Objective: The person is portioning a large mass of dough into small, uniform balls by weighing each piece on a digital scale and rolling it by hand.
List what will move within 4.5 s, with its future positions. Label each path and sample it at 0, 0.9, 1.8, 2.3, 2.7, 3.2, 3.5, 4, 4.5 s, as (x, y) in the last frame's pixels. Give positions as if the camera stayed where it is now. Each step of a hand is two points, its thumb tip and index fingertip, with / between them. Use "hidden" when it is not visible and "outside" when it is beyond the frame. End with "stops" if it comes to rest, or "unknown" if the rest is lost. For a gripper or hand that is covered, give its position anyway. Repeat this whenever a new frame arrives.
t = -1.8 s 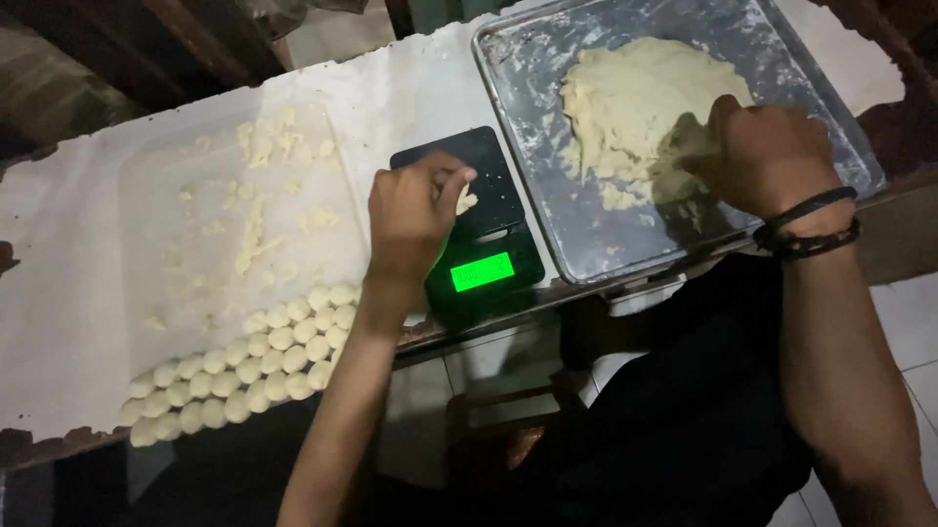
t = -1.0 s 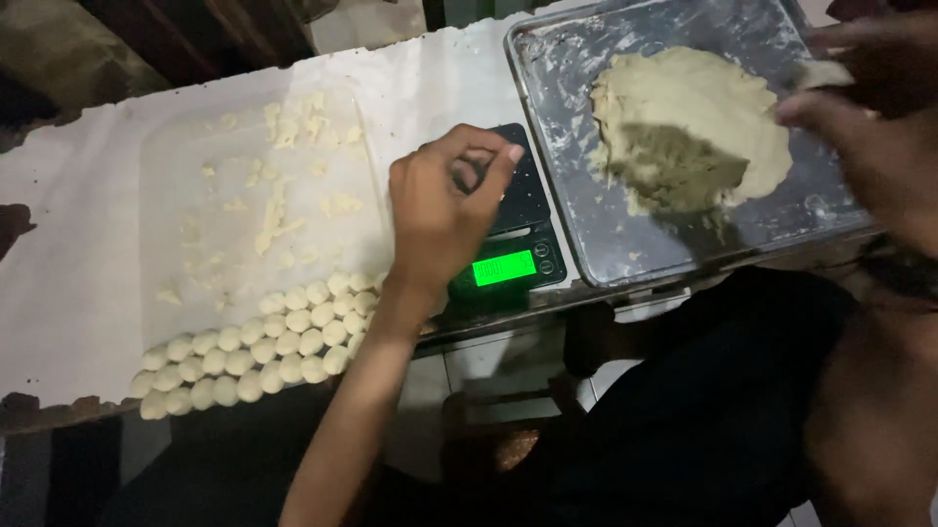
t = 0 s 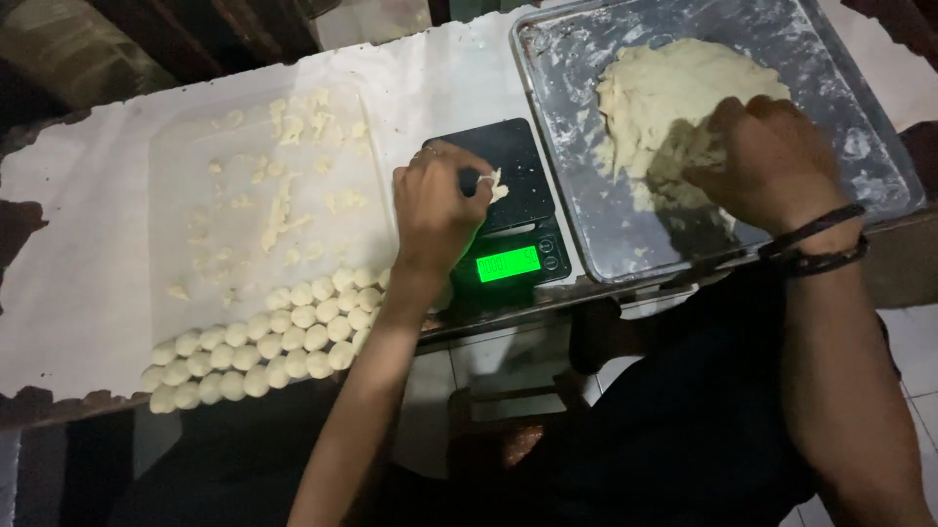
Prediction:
left hand: (485, 180)/(490, 174) (507, 156)/(497, 159) (501, 158)/(506, 158) (481, 180)/(491, 173) (495, 157)/(490, 159) (540, 157)/(535, 158) (551, 180)/(551, 174) (486, 171)/(489, 152) (483, 174)/(495, 162)
right hand: (688, 174)/(713, 136) (821, 68)/(835, 70) (608, 145)/(636, 102) (741, 163)/(762, 151) (772, 152)/(763, 149) (634, 164)/(671, 70) (538, 189)/(557, 168) (696, 168)/(734, 116) (755, 154)/(757, 167)

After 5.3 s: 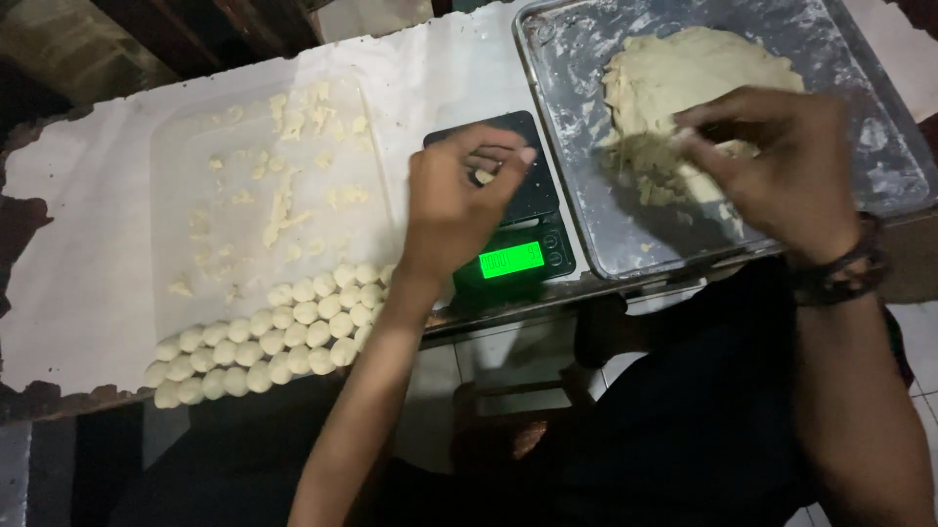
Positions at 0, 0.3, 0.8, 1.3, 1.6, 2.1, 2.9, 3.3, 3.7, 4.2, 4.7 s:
left hand: (533, 154)/(532, 149) (587, 183)/(576, 165) (515, 162)/(529, 157) (490, 154)/(491, 143) (504, 133)/(498, 136) (523, 144)/(518, 139) (492, 164)/(497, 149) (494, 137)/(498, 143) (432, 179)/(436, 178) (356, 181)/(365, 188) (311, 193)/(327, 198)
right hand: (670, 142)/(677, 121) (569, 187)/(586, 159) (575, 189)/(589, 129) (747, 158)/(759, 145) (777, 140)/(780, 170) (702, 125)/(718, 70) (633, 150)/(637, 108) (661, 130)/(665, 104) (663, 116)/(668, 131) (590, 129)/(588, 123) (730, 148)/(746, 150)

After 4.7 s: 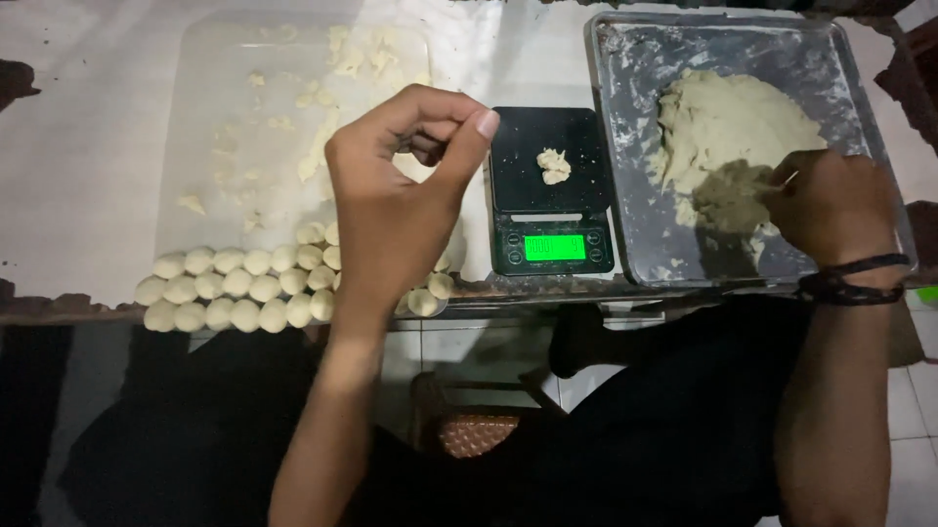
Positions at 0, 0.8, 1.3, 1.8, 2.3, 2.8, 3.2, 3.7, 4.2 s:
left hand: (485, 118)/(493, 128) (514, 121)/(520, 133) (512, 132)/(516, 138) (552, 174)/(547, 153) (564, 174)/(553, 162) (577, 178)/(586, 137) (584, 153)/(575, 112) (595, 180)/(580, 143) (589, 168)/(579, 137)
right hand: (766, 190)/(778, 195) (800, 188)/(796, 184) (774, 143)/(785, 146) (791, 150)/(782, 131) (753, 149)/(761, 152) (626, 177)/(612, 142) (580, 184)/(593, 161) (599, 186)/(595, 187) (671, 167)/(663, 167)

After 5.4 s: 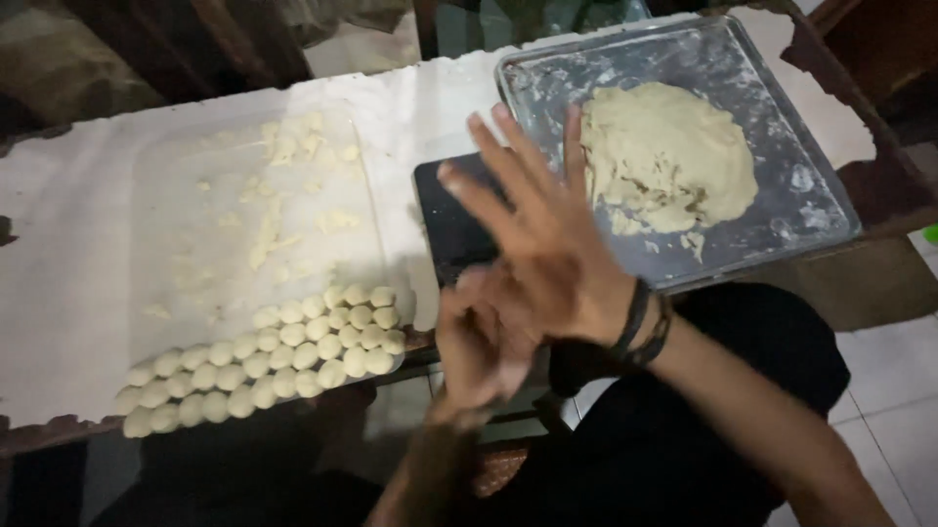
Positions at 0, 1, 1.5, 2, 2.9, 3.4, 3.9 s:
left hand: (478, 279)/(515, 256) (385, 304)/(449, 225) (420, 271)/(461, 224) (422, 199)/(336, 233) (241, 337)/(303, 287) (311, 294)/(310, 279) (293, 299)/(312, 275)
right hand: (463, 295)/(446, 173) (329, 478)/(294, 408) (394, 437)/(326, 327) (345, 514)/(279, 402) (548, 85)/(525, 89) (514, 153)/(516, 147) (471, 196)/(470, 173)

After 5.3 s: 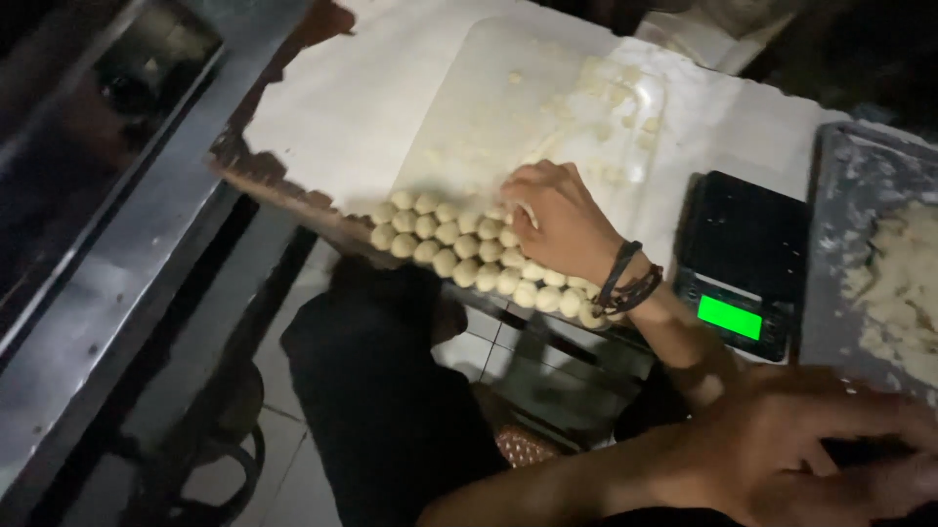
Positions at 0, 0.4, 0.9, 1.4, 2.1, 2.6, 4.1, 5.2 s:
small dough portion: hidden hidden hidden (930, 359) (835, 259) (759, 244) stops
left hand: (860, 509)/(930, 448) outside (856, 404)/(879, 403) (851, 399)/(872, 397) (891, 252)/(875, 246) (821, 222)/(818, 218) (846, 323)/(859, 312) (858, 229)/(833, 237)
right hand: (526, 205)/(499, 196) (930, 271)/outside outside outside (873, 279)/(884, 253) outside (854, 311)/(879, 279) outside

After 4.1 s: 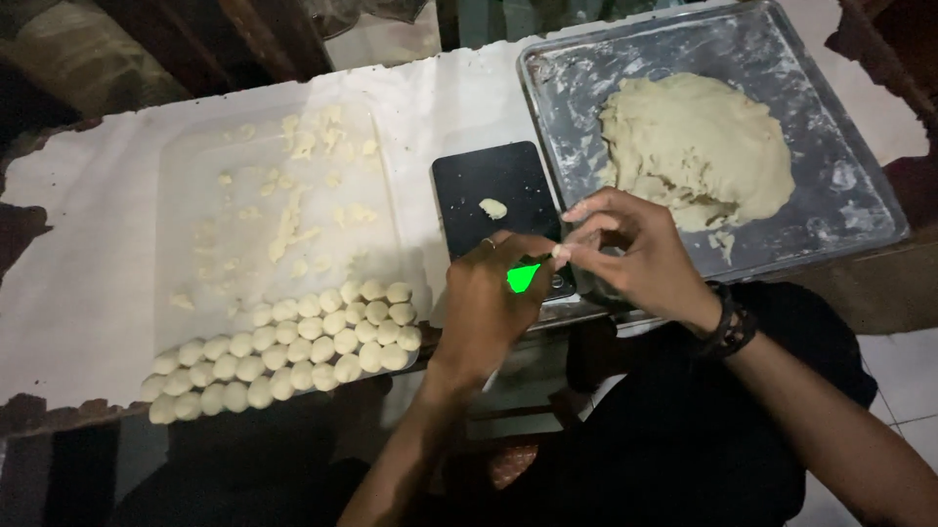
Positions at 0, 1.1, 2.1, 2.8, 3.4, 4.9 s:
left hand: (556, 265)/(555, 252) (516, 181)/(503, 198) (501, 190)/(515, 191) (496, 185)/(507, 170) (535, 187)/(532, 171) (512, 172)/(504, 178)
right hand: (560, 248)/(561, 211) (748, 203)/(740, 170) (638, 204)/(636, 168) (739, 198)/(730, 187) (725, 148)/(736, 139) (732, 201)/(745, 184)

